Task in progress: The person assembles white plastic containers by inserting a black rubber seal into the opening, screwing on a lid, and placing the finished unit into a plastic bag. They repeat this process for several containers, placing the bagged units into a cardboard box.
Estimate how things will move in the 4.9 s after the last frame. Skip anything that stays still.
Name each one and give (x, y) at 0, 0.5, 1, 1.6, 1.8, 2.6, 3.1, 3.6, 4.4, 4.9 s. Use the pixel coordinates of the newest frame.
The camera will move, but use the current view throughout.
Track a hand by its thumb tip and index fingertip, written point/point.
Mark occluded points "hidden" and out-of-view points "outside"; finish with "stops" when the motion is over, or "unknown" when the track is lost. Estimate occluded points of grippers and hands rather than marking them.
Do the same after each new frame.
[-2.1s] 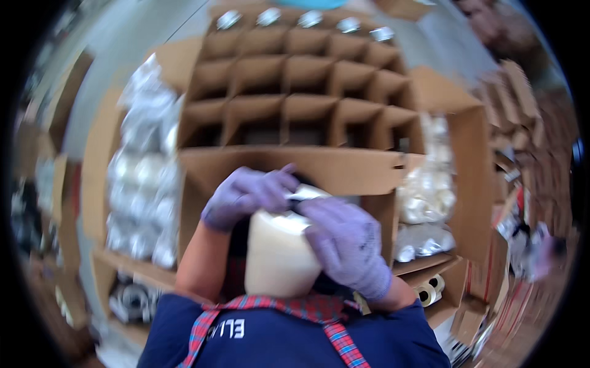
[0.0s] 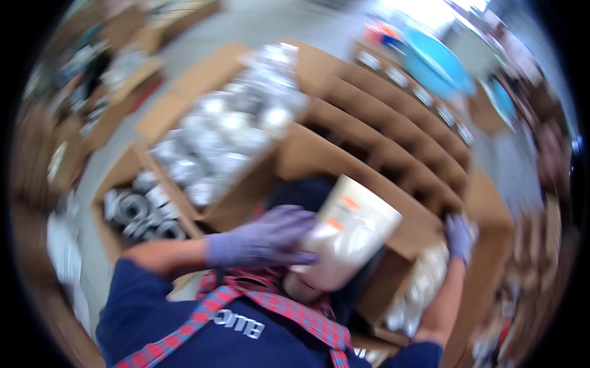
cream thermos jug: (343, 237) (369, 259) (347, 248) (359, 245) (341, 241) (341, 241) (341, 241) (341, 241) (332, 276) (242, 216)
clear plastic bag: hidden (298, 110) (298, 110) (313, 105) (361, 66) (439, 113) (389, 141) (362, 202) (363, 253) (231, 205)
left hand: (290, 265)/(313, 260) (365, 298)/(362, 273) (254, 94)/(233, 91) (311, 102)/(311, 99) (349, 72)/(349, 69) (410, 140)/(411, 99) (320, 132)/(319, 116) (317, 232)/(313, 192) (364, 284)/(351, 249) (203, 237)/(209, 215)
right hand: (450, 227)/(451, 223) (417, 264)/(428, 225) (405, 237)/(422, 222) (412, 231)/(422, 220) (417, 210)/(437, 188) (442, 110)/(438, 103) (411, 174)/(419, 166) (369, 244)/(383, 224) (317, 325)/(312, 311) (326, 307)/(327, 293)

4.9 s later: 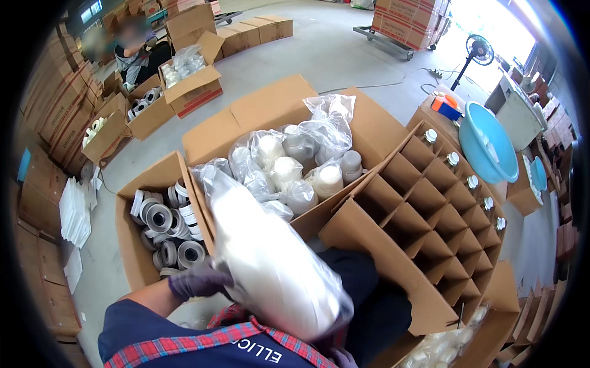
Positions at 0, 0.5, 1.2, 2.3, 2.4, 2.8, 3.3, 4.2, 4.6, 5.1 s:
cream thermos jug: (277, 267) (320, 142) (309, 153) hidden hidden (310, 152) stops
clear plastic bag: (267, 253) (320, 137) (312, 147) hidden hidden (314, 148) stops
grey thermos jug: (351, 167) (351, 167) (351, 167) (375, 139) (399, 210) (376, 320) (398, 297) (365, 321) (368, 353) (338, 367)
silver glass vacuum liner: (499, 224) (499, 224) (499, 224) (499, 224) (499, 224) (499, 224) (495, 223) (407, 278) hidden hidden
grey thermos cup cap: (351, 160) (351, 160) (351, 160) (311, 155) (310, 212) hidden hidden (321, 354) (312, 340) (303, 323)
left hand: (233, 278)/(243, 256) (305, 158)/(295, 156) (322, 173)/(310, 172) (348, 116)/(342, 114) (353, 160)/(354, 162) (377, 281)/(392, 266) (390, 293)/(393, 290) (391, 278)/(390, 244) (317, 358)/(354, 327) (310, 328)/(327, 310)
right hand: (329, 357)/(334, 345) (352, 324)/(357, 314) (363, 313)/(366, 305) (359, 336)/(366, 323) (398, 323)/(421, 304) (385, 307)/(395, 294) (493, 223)/(501, 217) (423, 265)/(423, 251) (402, 352)/(405, 337) outside

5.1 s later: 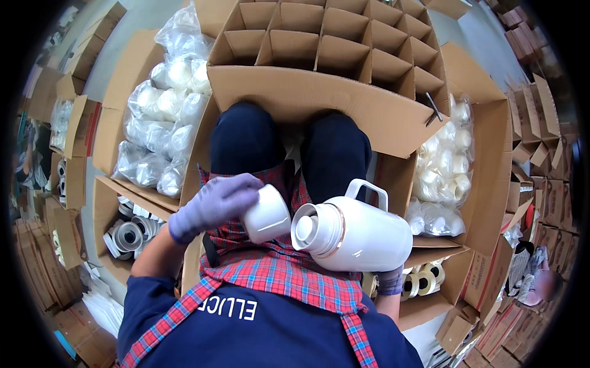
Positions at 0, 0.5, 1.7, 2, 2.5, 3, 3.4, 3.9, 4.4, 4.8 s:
grey thermos jug: (358, 235) (377, 211) (366, 215) (357, 211) (311, 152) (308, 181) (300, 183) stops
grey thermos cup cap: (265, 213) hidden (299, 199) (295, 217) (298, 230) (300, 242) (289, 239) stops
left hand: (266, 213)/(270, 183) (346, 265)/(365, 184) (298, 219)/(311, 167) (296, 242)/(302, 198) (222, 161)/(216, 120) (262, 118)/(262, 122) (147, 151)/(145, 139) (173, 253)/(164, 253) (156, 236)/(156, 233) (170, 237)/(161, 233)
right hand: (388, 238)/(384, 226) (377, 212)/(375, 200) (415, 223)/(414, 207) (395, 205)/(398, 187) (245, 160)/(250, 138) (413, 278)/(416, 277) (423, 262)/(424, 259) (452, 174)/(459, 159) (438, 194)/(445, 178) (441, 193)/(448, 172)

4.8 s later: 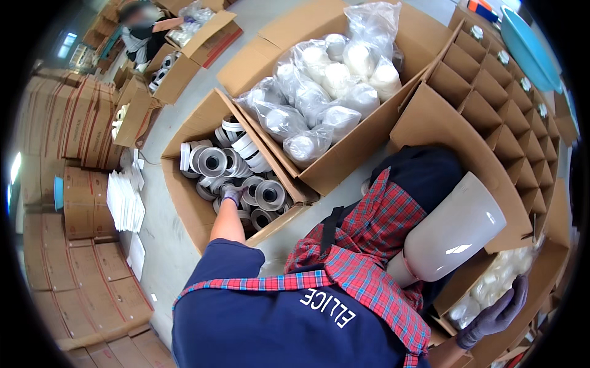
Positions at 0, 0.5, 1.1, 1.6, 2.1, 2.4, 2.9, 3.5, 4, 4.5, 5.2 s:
grey thermos jug: (452, 230) (452, 230) (452, 230) (452, 230) (452, 230) (452, 230) (452, 230) (459, 218) (456, 218) (466, 215) (467, 212)
grey threaded base with black plug: hidden (249, 194) (496, 177) (524, 181) (529, 166) (528, 158) (506, 155) (495, 178) (490, 178) (499, 177) (498, 177)
left hand: (246, 189)/(238, 180) (272, 197)/(267, 191) (479, 243)/(459, 161) (502, 244)/(507, 175) (518, 220)/(521, 161) (518, 202)/(515, 145) (492, 170)/(496, 129) (486, 164)/(487, 166) (457, 132)/(461, 135) (472, 147)/(476, 148) (479, 149)/(484, 151)
right hand: (512, 292)/(524, 280) (513, 278)/(523, 259) (492, 210)/(519, 180) (510, 211)/(545, 186) (516, 191)/(531, 168) (511, 184)/(545, 163) (527, 182)/(521, 168) (496, 211)/(498, 182) (508, 230)/(513, 193) (514, 223)/(517, 180) (509, 211)/(523, 169)

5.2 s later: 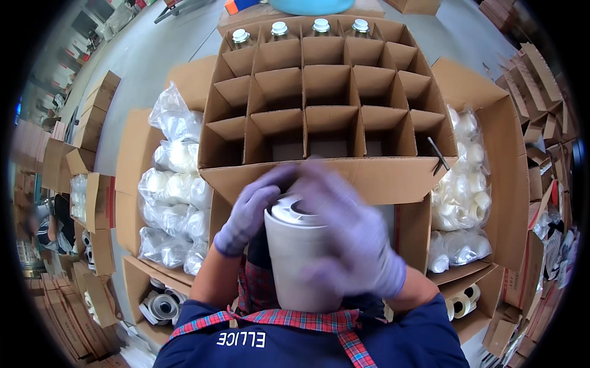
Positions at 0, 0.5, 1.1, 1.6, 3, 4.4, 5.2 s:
grey thermos jug: (302, 258) (302, 283) (330, 292) (332, 300) (343, 271) (296, 264) (284, 257)
grey thermos cup cap: hidden hidden hidden hidden hidden (312, 207) (297, 200)
grey threaded base with black plug: (300, 210) (308, 304) (337, 304) (361, 335) (374, 268) hidden hidden
metal T-handle wrench: (438, 155) (438, 155) (436, 126) (362, 352) (428, 229) (442, 157) (442, 157)
left hand: (270, 193)/(291, 176) (310, 233)/(335, 227) (334, 263)/(335, 267) (358, 277)/(354, 272) (297, 311)/(293, 289) (270, 275)/(260, 248) (230, 234)/(233, 223)
right hand: (310, 260)/(309, 188) (362, 306)/(355, 270) (438, 144)/(438, 136) (371, 367)/(356, 361) (454, 225)/(444, 224) (442, 209)/(454, 193) (461, 225)/(464, 220)

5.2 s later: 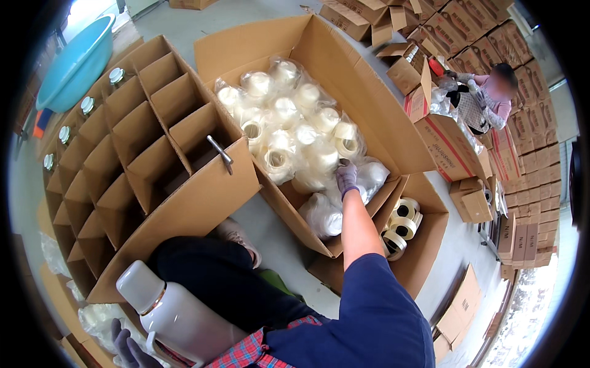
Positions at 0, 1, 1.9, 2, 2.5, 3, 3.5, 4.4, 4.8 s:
grey thermos jug: (180, 327) (200, 316) (200, 316) (200, 316) (200, 316) (209, 304) (189, 329) (300, 198) (299, 194)
grey thermos cup cap: (140, 285) (152, 276) stops
clear plastic bag: (321, 164) hidden (78, 232) (83, 239) (101, 248) (189, 297) (181, 334) (298, 195) (298, 191)
left hand: (128, 339)/(124, 329) (139, 290)/(61, 285) (81, 268)/(73, 273) (82, 274)/(75, 281) (121, 308)/(121, 308) outside outside (218, 305)/(221, 300) (227, 285)/(229, 278)

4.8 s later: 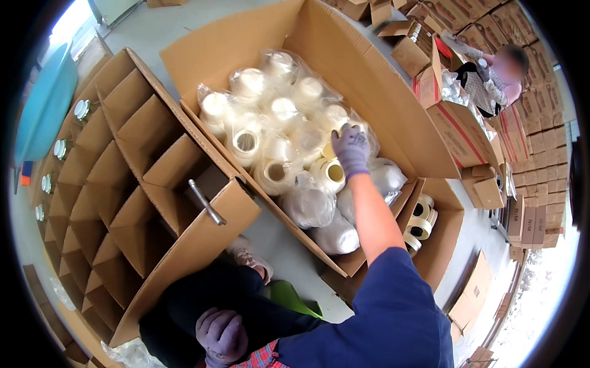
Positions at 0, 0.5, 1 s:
cream thermos cup cap: (334, 147) (361, 151) (332, 175)
right hand: (332, 132)/(343, 133) (363, 152)/(368, 144) (345, 190)/(343, 165)

